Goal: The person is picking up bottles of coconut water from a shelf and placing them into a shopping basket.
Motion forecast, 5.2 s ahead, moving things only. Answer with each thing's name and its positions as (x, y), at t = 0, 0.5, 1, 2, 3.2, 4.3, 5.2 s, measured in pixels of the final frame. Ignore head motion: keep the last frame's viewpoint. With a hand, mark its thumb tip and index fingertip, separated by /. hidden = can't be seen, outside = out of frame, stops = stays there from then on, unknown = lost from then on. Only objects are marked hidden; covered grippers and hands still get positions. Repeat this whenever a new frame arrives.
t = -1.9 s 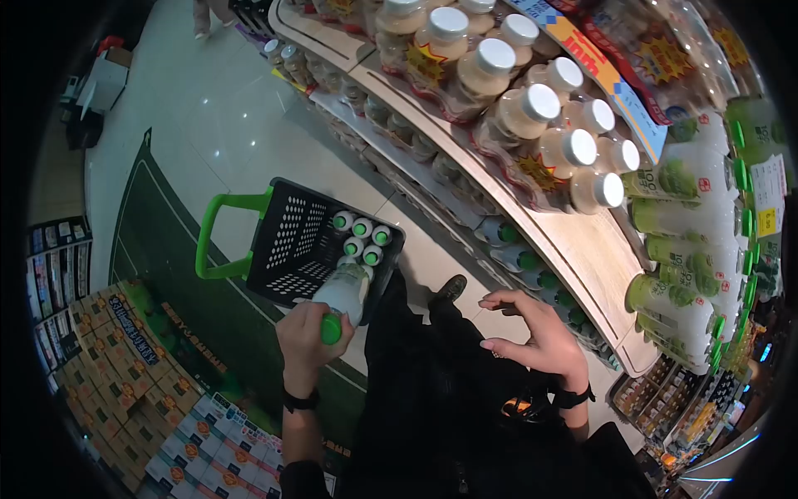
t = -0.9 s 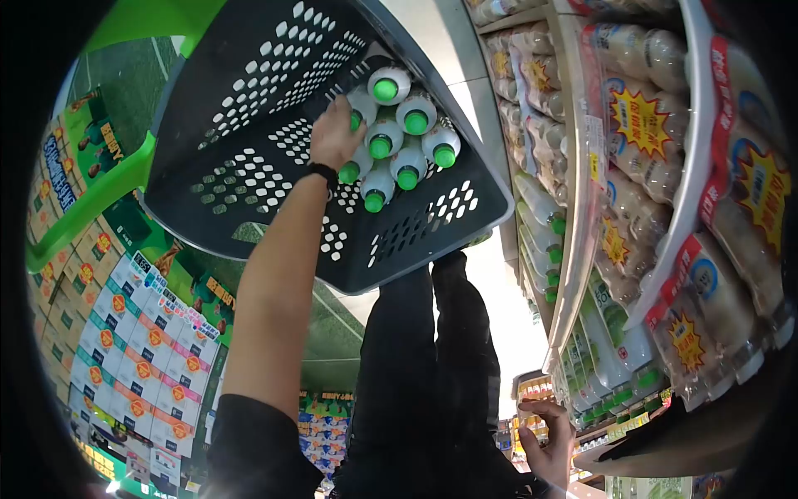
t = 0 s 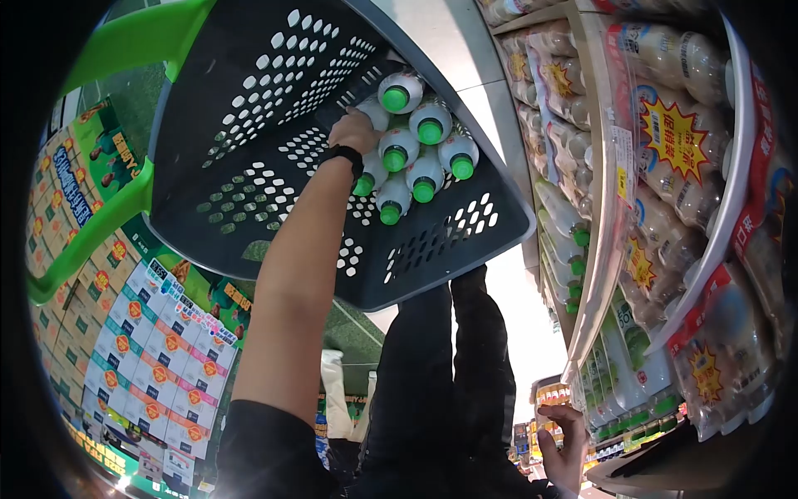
left hand: (383, 130)/(346, 106) (379, 127)/(346, 111) (354, 175)/(332, 155) unknown
right hand: (540, 430)/(551, 407) (531, 433)/(540, 412) (558, 475)/(578, 457) outside outside unknown

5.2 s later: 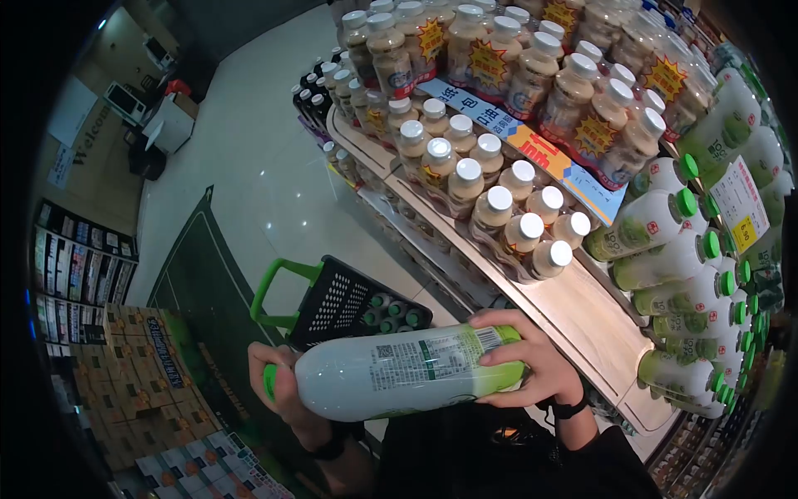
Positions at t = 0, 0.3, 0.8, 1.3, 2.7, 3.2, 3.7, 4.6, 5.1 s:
white coconut water bottle with green cap: (399, 372) (322, 302) (338, 304) (357, 323) (369, 322) (368, 320) (378, 315) stops
white coconut water bottle with green cap: (680, 377) (680, 377) (680, 377) (680, 377) (680, 377) (680, 377) (680, 377) (680, 377) (698, 343)
left hand: (276, 358)/(286, 357) (321, 303)/(306, 303) (337, 305)/(330, 309) (362, 329)/(355, 329) (369, 325)/(362, 320) (371, 327)/(361, 319) (403, 355)/(403, 356) (525, 368)/(520, 358) (521, 379)/(516, 369)
right hand: (486, 396)/(477, 361) (429, 328)/(426, 300) (429, 343)/(423, 339) (439, 343)/(437, 343) (451, 353)/(449, 346) (451, 354)/(452, 343) (509, 362)/(512, 352) (706, 379)/(718, 381) (718, 351)/(738, 359)

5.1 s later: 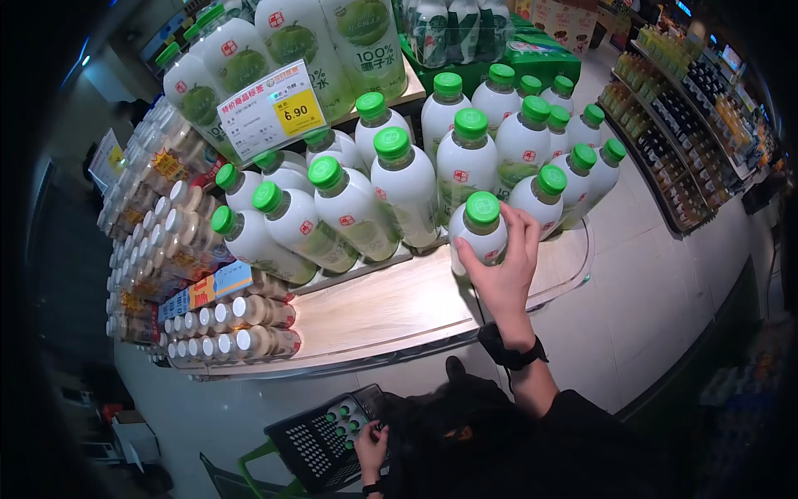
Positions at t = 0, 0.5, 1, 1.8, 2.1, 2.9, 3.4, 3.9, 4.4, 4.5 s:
white coconut water bottle with green cap: (478, 235) (467, 237) (440, 310) (352, 449) (335, 459) (345, 483) (327, 495) (298, 498) (257, 497) (255, 494)
left hand: (387, 425)/(378, 422) (379, 409)/(374, 404) (431, 373)/(386, 331) outside outside outside outside outside outside outside
right hand: (464, 240)/(512, 196) (449, 268)/(488, 226) (446, 357)/(437, 294) (445, 430)/(373, 362) (435, 435)/(375, 372) (431, 468)/(389, 408) (417, 481)/(359, 426) (369, 487)/(322, 436) (307, 494)/(267, 462) (295, 489)/(263, 464)

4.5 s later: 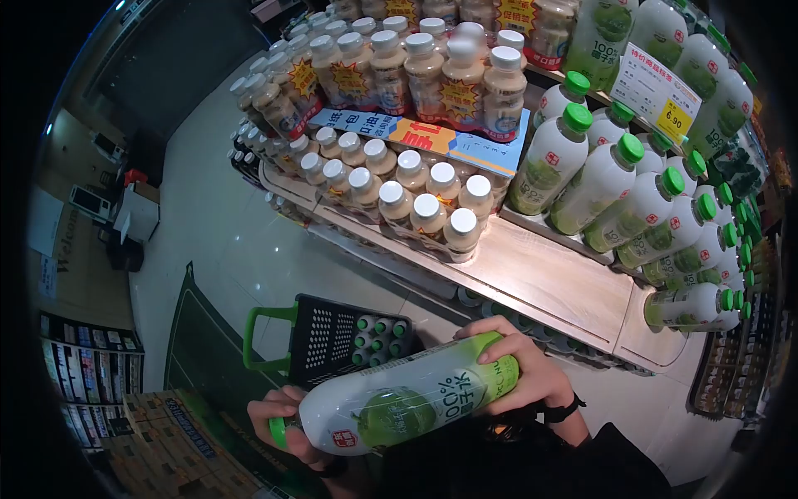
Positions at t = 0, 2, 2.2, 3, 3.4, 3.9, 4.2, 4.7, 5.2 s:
white coconut water bottle with green cap: (401, 395) (352, 325) (352, 322) (353, 314) stops
left hand: (299, 429)/(286, 404) (357, 330)/(343, 329) unknown
right hand: (479, 405)/(474, 359) (443, 356)/(441, 349) unknown

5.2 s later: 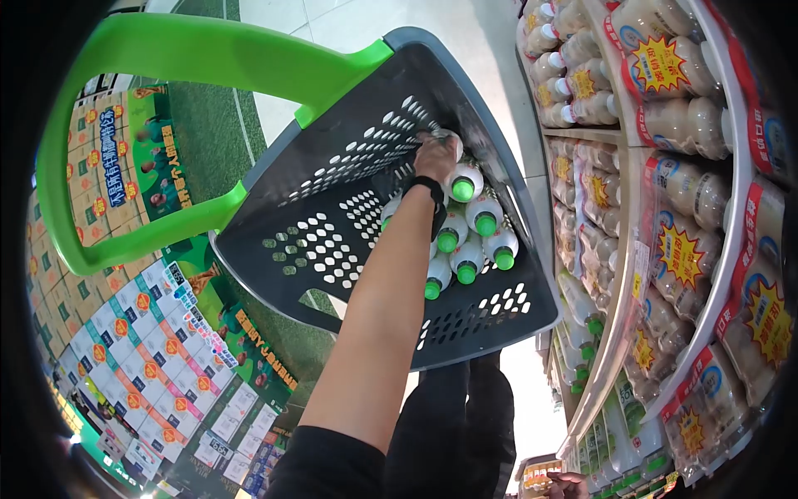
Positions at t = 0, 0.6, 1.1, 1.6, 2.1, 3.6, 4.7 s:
white coconut water bottle with green cap: (446, 145) (431, 154) stops
left hand: (446, 135)/(420, 135) (454, 199)/(423, 171) (506, 475)/(509, 456) (446, 472)/(440, 453) outside unknown
right hand: (554, 487)/(557, 475) (564, 489)/(565, 482) outside unknown

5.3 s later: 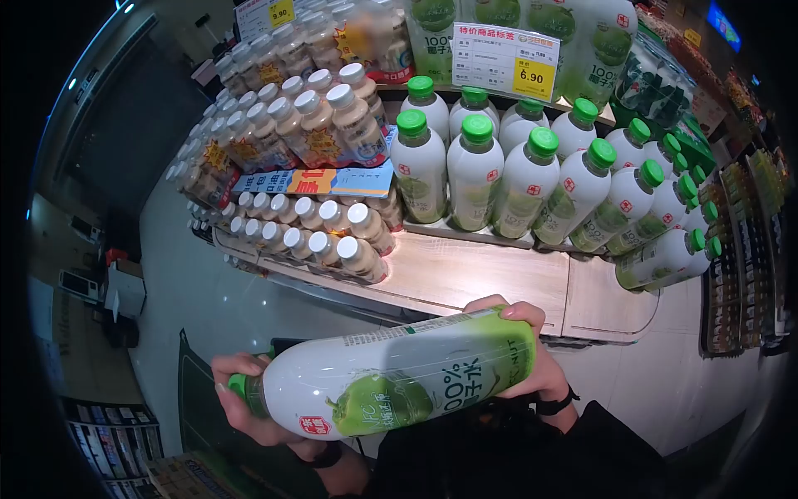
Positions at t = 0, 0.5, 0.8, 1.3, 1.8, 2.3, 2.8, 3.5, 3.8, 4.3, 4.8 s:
white coconut water bottle with green cap: (389, 374) (336, 415) (293, 406) (283, 411) (264, 397) (304, 403) (326, 375) (336, 370) (335, 376) stops
left hand: (217, 391)/(253, 368) (227, 471)/(216, 428) (169, 423)/(181, 399) (187, 421)/(186, 413) (242, 400)/(233, 398) (293, 402)/(284, 397) (319, 373)/(313, 370) (331, 367)/(322, 364) (334, 374)/(321, 379) (335, 371)/(335, 382) (332, 372)/(332, 382)
right hand: (474, 391)/(498, 310) (404, 413)/(369, 332) (347, 421)/(311, 354) (314, 415)/(286, 350) (295, 380)/(289, 358) (310, 380)/(310, 361) (354, 384)/(355, 365) (370, 382)/(372, 370) (378, 381)/(378, 367) (407, 379)/(408, 370) (407, 381)/(409, 372)

